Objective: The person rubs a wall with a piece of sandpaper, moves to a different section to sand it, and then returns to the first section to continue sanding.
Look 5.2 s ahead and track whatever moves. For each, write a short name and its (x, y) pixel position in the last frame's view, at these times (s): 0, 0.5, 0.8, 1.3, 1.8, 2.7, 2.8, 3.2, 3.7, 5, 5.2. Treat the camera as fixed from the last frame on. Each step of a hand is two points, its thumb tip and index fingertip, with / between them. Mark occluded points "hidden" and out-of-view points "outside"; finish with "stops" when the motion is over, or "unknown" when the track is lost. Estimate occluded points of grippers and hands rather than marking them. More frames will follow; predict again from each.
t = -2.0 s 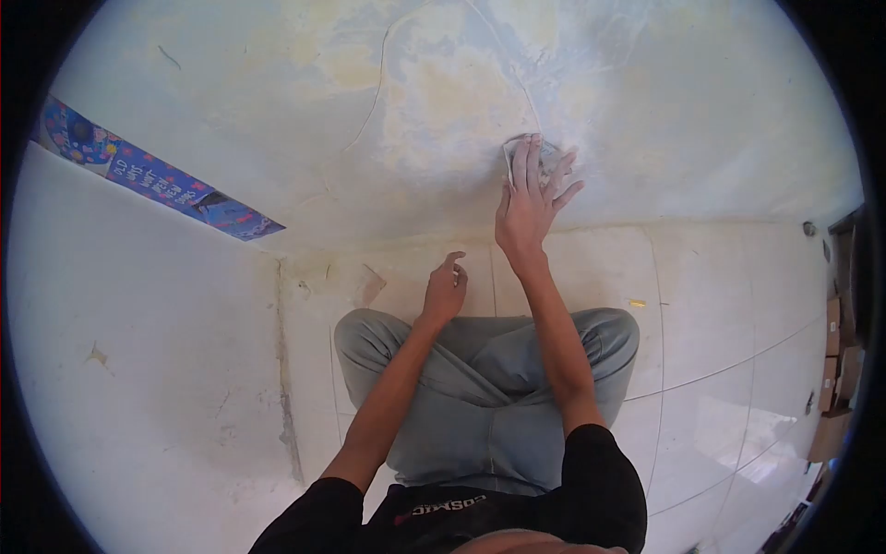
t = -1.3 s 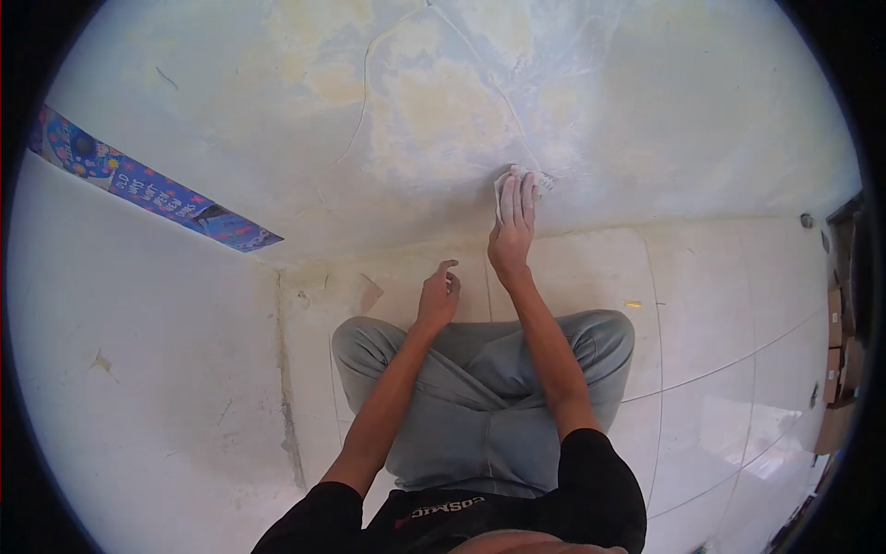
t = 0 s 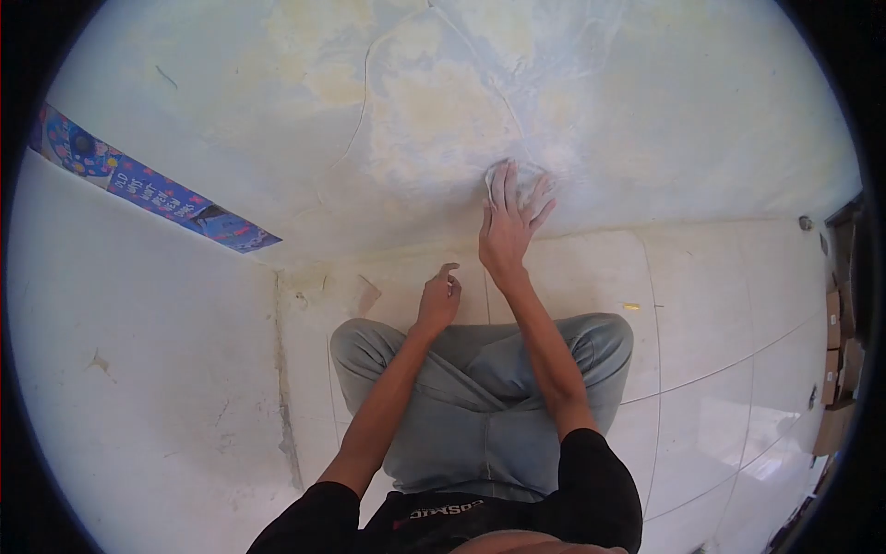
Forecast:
folded gray sandpaper: (516, 184) (524, 162) (518, 185) (518, 180) (517, 176) (517, 189) (516, 177) (513, 184) (508, 174) (504, 194) (500, 191)

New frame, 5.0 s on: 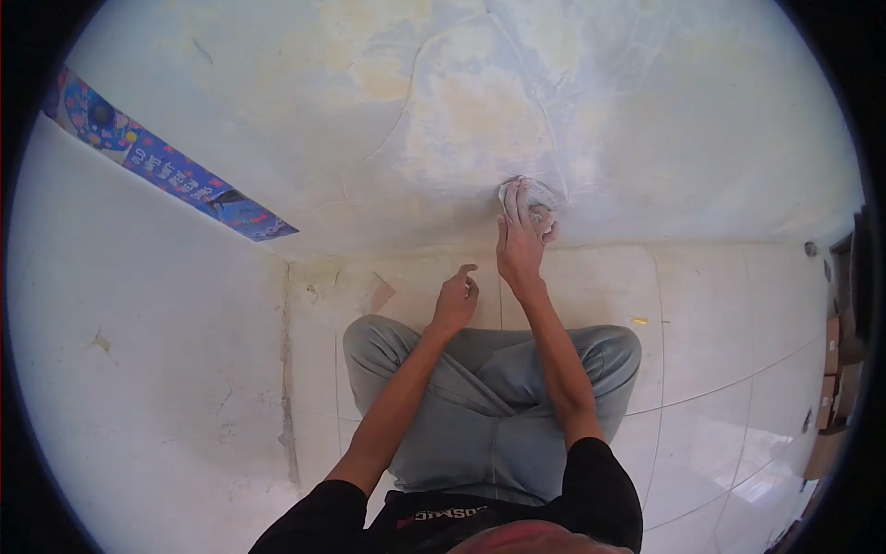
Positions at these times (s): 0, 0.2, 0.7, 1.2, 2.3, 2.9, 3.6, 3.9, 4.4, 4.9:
folded gray sandpaper: (529, 202) (525, 200) (541, 193) (512, 199) (526, 195) (532, 196) (548, 189) (533, 193) (534, 192) (535, 181)
right hand: (501, 215)/(513, 181) (498, 214)/(510, 180) (508, 207)/(522, 172) (499, 214)/(503, 178) (507, 211)/(514, 175) (515, 211)/(525, 176) (521, 208)/(534, 173) (509, 210)/(516, 173) (511, 207)/(525, 171) (511, 199)/(523, 159)

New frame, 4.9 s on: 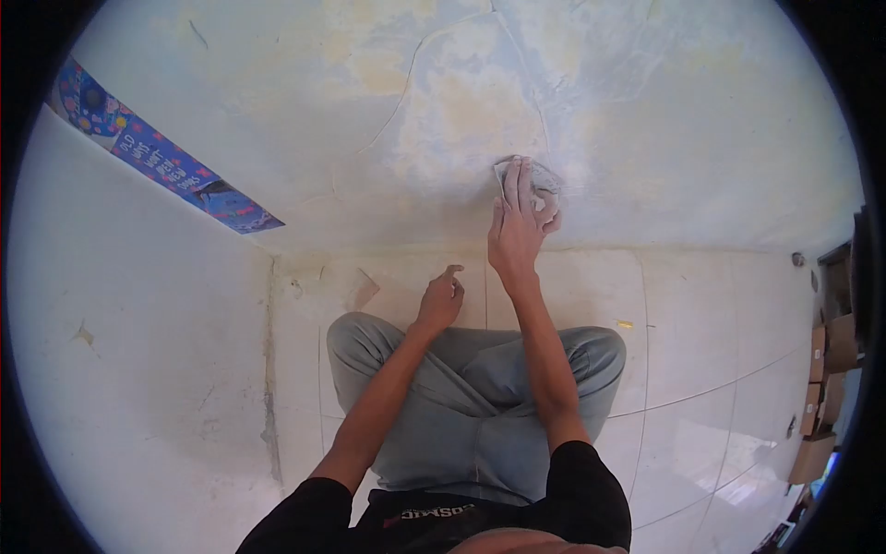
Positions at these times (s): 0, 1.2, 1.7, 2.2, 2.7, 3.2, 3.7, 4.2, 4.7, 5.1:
folded gray sandpaper: (526, 181) (521, 204) (522, 196) (525, 153) (521, 162) (516, 170) (517, 170) (521, 152) (519, 171) (520, 173)
right hand: (500, 198)/(515, 159) (497, 214)/(510, 180) (498, 209)/(509, 172) (497, 175)/(511, 128) (489, 185)/(506, 140) (488, 185)/(505, 145) (496, 190)/(504, 149) (499, 173)/(504, 130) (498, 188)/(503, 151) (502, 189)/(508, 152)

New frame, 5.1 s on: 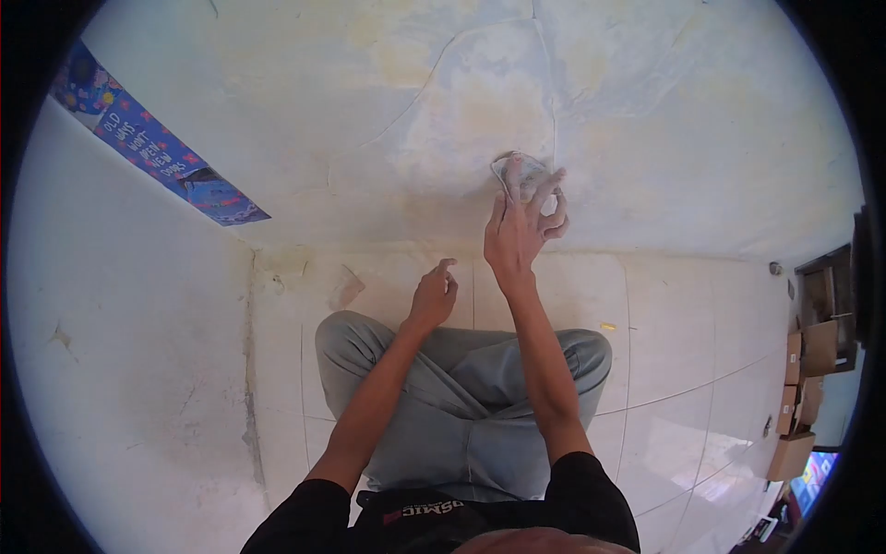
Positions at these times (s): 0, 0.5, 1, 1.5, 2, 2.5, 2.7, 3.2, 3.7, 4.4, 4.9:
folded gray sandpaper: (522, 177) (528, 161) (525, 173) (525, 148) (528, 163) (515, 180) (499, 151) (508, 177) (512, 178) (506, 163) (509, 170)
right hand: (503, 192)/(512, 155) (504, 181)/(514, 139) (505, 190)/(512, 152) (502, 169)/(512, 124) (503, 182)/(514, 142) (496, 195)/(501, 159) (484, 174)/(482, 131) (489, 194)/(491, 159) (492, 194)/(492, 157) (487, 180)/(484, 143) (485, 190)/(489, 152)

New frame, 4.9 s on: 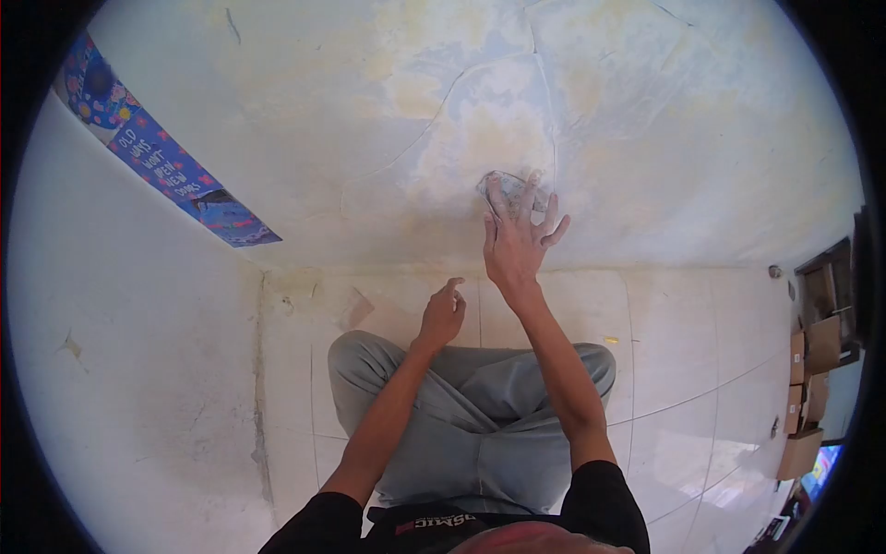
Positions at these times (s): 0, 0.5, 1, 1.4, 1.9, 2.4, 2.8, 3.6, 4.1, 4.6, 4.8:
folded gray sandpaper: (511, 194) (513, 195) (506, 201) (508, 201) (509, 198) (532, 185) (530, 206) (537, 196) (535, 201) (543, 177) (532, 206)
right hand: (489, 213)/(492, 177) (494, 215)/(489, 185) (485, 214)/(480, 184) (477, 214)/(486, 179) (473, 211)/(487, 174) (495, 191)/(517, 157) (495, 213)/(514, 179) (505, 209)/(516, 171) (507, 215)/(516, 177) (508, 189)/(521, 149) (501, 219)/(511, 182)

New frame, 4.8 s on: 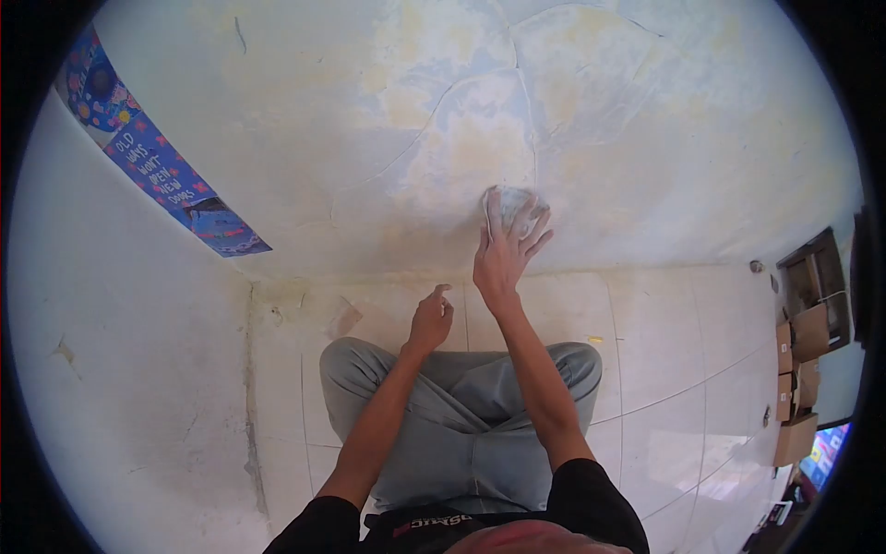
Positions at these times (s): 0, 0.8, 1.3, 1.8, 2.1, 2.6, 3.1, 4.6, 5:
folded gray sandpaper: (514, 211) (517, 188) (511, 208) (527, 201) (531, 201) stops
right hand: (485, 224)/(493, 188) (490, 204)/(499, 166) (489, 222)/(497, 187) (503, 211)/(516, 181) (508, 211)/(521, 180) (509, 222)/(521, 187) stops

